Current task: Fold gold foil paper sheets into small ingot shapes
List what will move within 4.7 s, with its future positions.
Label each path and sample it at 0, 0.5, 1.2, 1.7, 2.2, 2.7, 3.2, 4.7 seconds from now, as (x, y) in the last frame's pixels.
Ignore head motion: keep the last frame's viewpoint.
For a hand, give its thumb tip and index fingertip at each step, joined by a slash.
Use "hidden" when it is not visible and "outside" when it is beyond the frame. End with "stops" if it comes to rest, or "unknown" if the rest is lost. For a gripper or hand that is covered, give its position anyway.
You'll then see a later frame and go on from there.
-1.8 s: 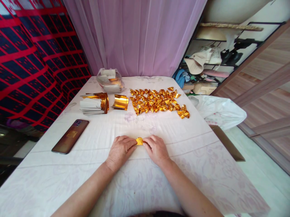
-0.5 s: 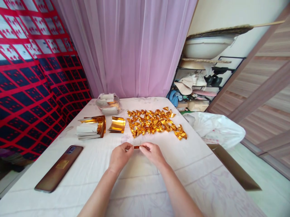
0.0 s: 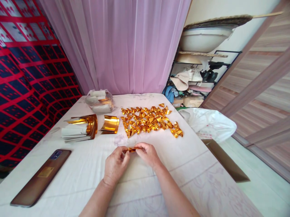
right hand: (137, 150)/(132, 148) (138, 148)/(132, 146) (138, 148)/(136, 150) (137, 150)/(136, 155) stops

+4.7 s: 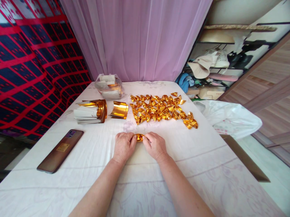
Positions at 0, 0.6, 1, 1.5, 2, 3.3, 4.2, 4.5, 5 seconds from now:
folded gold foil ingot: (140, 138) (140, 137) (139, 137) (140, 137) (140, 137) (188, 126) (187, 126) (186, 126) (184, 125)
left hand: (135, 136)/(135, 140) (135, 136)/(136, 138) (135, 135)/(135, 138) (135, 136)/(135, 138) (134, 135)/(135, 138) (134, 136)/(135, 135) (134, 136)/(136, 134) (134, 135)/(135, 134) (123, 127)/(126, 132)
right hand: (145, 137)/(145, 142) (145, 136)/(145, 141) (145, 136)/(145, 141) (145, 136)/(145, 141) (145, 140)/(149, 147) (188, 129)/(187, 132) (186, 129)/(185, 132) (183, 128)/(184, 134) (167, 128)/(169, 137)

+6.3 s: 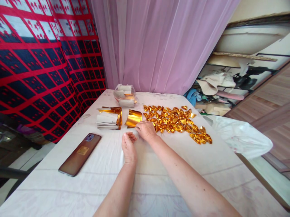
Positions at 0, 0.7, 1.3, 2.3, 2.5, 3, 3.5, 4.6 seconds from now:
gold foil sheet with white back: (134, 119) (157, 140) (165, 148) (163, 148) (163, 148) (163, 148) (163, 149) (161, 158)
brown smartphone: (81, 154) (81, 154) (81, 154) (84, 148) (84, 146) (86, 147) (85, 146) (81, 151)
left hand: (125, 133)/(132, 134) (125, 132)/(130, 132) (126, 139)/(124, 134) (92, 147)/(79, 139) (87, 141)/(82, 135) (78, 140)/(95, 136) (93, 144)/(84, 138) (136, 159)/(137, 142)
right hand: (136, 127)/(137, 129) (168, 133)/(164, 136) (182, 145)/(178, 143) (178, 146)/(175, 144) (178, 146)/(175, 144) (178, 146)/(175, 145) (178, 146)/(175, 144) (172, 146)/(167, 145)

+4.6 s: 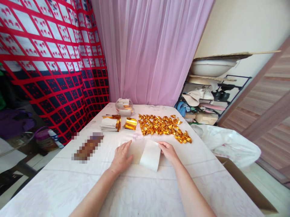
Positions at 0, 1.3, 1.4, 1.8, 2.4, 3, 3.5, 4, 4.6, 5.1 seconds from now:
gold foil sheet with white back: (151, 155) (149, 157) (150, 157) (150, 159) (151, 160) (150, 161) (151, 157) stops
left hand: (130, 155)/(132, 141) (147, 168)/(145, 158) (149, 171)/(147, 158) (141, 170)/(147, 165) (144, 164)/(146, 162) (151, 159)/(150, 151) (149, 158)/(149, 153) (145, 154)/(144, 154) (146, 150)/(143, 152) (145, 150)/(142, 153)
right hand: (158, 144)/(156, 145) (154, 171)/(151, 166) (154, 170)/(151, 166) (153, 171)/(152, 166) (157, 161)/(156, 167) (156, 158)/(156, 159) (157, 156)/(155, 148) (154, 153)/(152, 151) (155, 151)/(154, 156) (156, 151)/(155, 154)

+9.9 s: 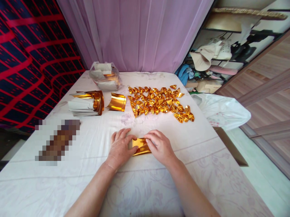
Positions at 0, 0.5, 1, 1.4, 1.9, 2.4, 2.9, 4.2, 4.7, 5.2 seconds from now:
left hand: (135, 147)/(136, 140) (134, 147)/(136, 140) (137, 151)/(136, 141) (137, 151)/(136, 141) (136, 152)/(136, 141) (136, 151)/(136, 140) (136, 151)/(136, 140) (135, 154)/(136, 153) (129, 155)/(134, 150) (129, 154)/(135, 143)
right hand: (148, 139)/(143, 139) (145, 147)/(143, 149) (144, 150)/(143, 150) (148, 152)/(149, 153) (157, 152)/(153, 153) (147, 144)/(144, 145) (149, 149)/(145, 140) (149, 148)/(145, 140) (149, 148)/(145, 140) (145, 158)/(141, 150)

